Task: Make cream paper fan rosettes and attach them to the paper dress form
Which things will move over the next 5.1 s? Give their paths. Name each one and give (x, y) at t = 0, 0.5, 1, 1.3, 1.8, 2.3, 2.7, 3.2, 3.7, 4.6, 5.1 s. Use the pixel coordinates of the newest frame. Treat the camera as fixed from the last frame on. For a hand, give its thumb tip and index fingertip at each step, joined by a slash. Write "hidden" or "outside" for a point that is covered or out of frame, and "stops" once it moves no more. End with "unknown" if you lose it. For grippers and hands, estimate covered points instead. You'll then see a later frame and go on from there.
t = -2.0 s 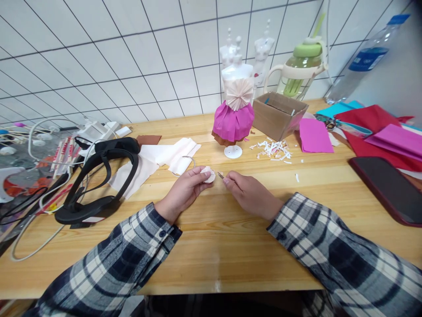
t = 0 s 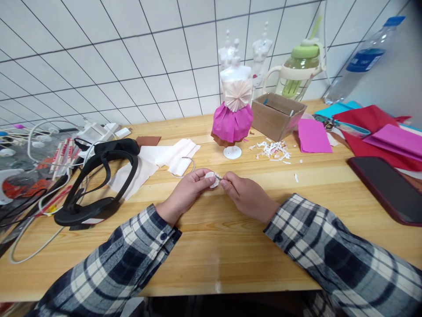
small cream paper rosette: (212, 180) (212, 180) (211, 179) (212, 179) (213, 182) (213, 181) (213, 181) (212, 179) (212, 187) (218, 189) (222, 187)
black thread snips: (220, 179) (219, 179) (220, 179) (220, 179) (221, 180) (221, 180) (221, 179) (222, 175) (238, 175) (239, 175) (233, 179)
left hand: (217, 178)/(216, 179) (217, 179)/(215, 179) (217, 179)/(215, 180) (218, 179)/(214, 182) (218, 181)/(216, 184) (218, 180)/(216, 184) (218, 180)/(216, 184) (217, 179)/(217, 182) (219, 188)/(220, 183) (224, 194)/(213, 181) (220, 184)/(219, 187)
right hand: (221, 182)/(224, 187) (222, 182)/(225, 188) (222, 182)/(225, 189) (222, 183)/(226, 189) (222, 183)/(225, 189) (222, 183)/(225, 189) (222, 183)/(225, 189) (225, 178)/(229, 184) (227, 179)/(222, 168) (229, 179)/(227, 179) (224, 184)/(228, 187)

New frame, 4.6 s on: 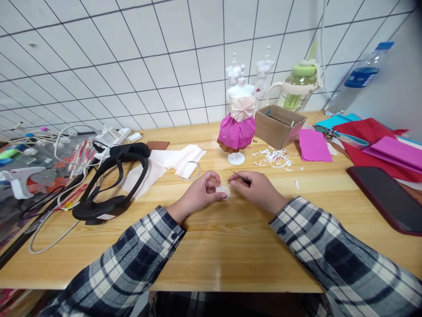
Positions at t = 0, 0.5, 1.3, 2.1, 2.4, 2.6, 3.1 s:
small cream paper rosette: (223, 191) (226, 190) (228, 191) (226, 186) (222, 181) stops
black thread snips: (243, 179) (236, 183) (235, 184) (238, 181) (245, 170) (245, 171) (236, 175)
left hand: (228, 196)/(218, 184) (225, 186)/(223, 190) (230, 195)/(226, 194) (226, 189)/(223, 188) (222, 184)/(218, 186) stops
right hand: (233, 183)/(231, 182) (228, 186)/(232, 190) (225, 191)/(229, 192) (227, 185)/(229, 188) (234, 174)/(233, 174) (235, 177)/(233, 173) (232, 180)/(233, 173)

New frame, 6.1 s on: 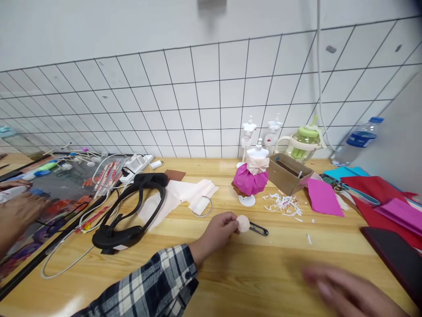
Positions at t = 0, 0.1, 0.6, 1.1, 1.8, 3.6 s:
small cream paper rosette: (243, 224) (241, 216) (244, 214) (241, 218) (243, 219) (238, 217)
left hand: (238, 223)/(238, 229) (238, 217)/(238, 222) (241, 215)/(240, 219) (242, 221)/(239, 219) (241, 219)/(240, 217) (248, 196)/(246, 197)
right hand: (294, 258)/(292, 245) (275, 232)/(271, 222) (247, 214)/(246, 210) (246, 219)/(243, 210) (245, 218)/(245, 218) (246, 219)/(242, 220)

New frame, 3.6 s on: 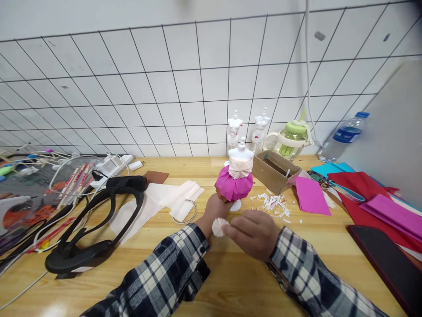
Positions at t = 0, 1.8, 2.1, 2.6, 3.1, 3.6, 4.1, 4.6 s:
small cream paper rosette: (220, 227) (222, 239) stops
black thread snips: hidden (240, 223) (243, 223) (249, 223) stops
thin double-sided tape roll: (185, 210) (172, 203) (191, 210) (224, 239) (214, 238) (207, 235) (207, 240) (206, 245)
left hand: (235, 198)/(233, 199) (170, 204)/(173, 208) (189, 228)/(193, 229) (217, 263)/(226, 255) (218, 260)/(224, 252) (212, 255)/(216, 254) (208, 252)/(206, 263) (208, 255)/(200, 270)
right hand: (229, 228)/(225, 229) (241, 223)/(236, 220) (227, 240)/(228, 223) (223, 265)/(234, 239) (224, 252)/(225, 247) (225, 241)/(221, 236) (225, 247)/(223, 253) (220, 256)/(219, 262)

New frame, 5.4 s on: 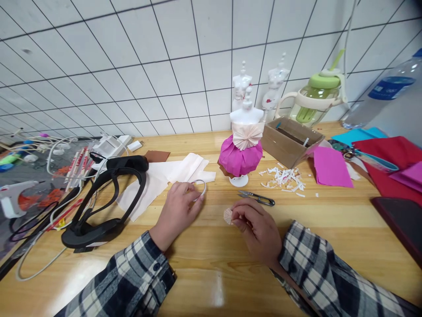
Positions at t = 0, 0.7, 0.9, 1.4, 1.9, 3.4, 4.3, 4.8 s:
left hand: (202, 198)/(199, 202) (222, 226)/(223, 227) (221, 231)/(225, 234) (222, 233)/(226, 235) (222, 233)/(231, 236) (219, 225)/(226, 228) (222, 229)/(227, 231) (220, 227)/(225, 231)
right hand: (236, 218)/(234, 222) (231, 224)/(231, 227) (230, 225)/(230, 227) (230, 229)/(231, 231) (240, 223)/(241, 224) (226, 227)/(221, 228) (229, 225)/(225, 227) (226, 227)/(222, 227)

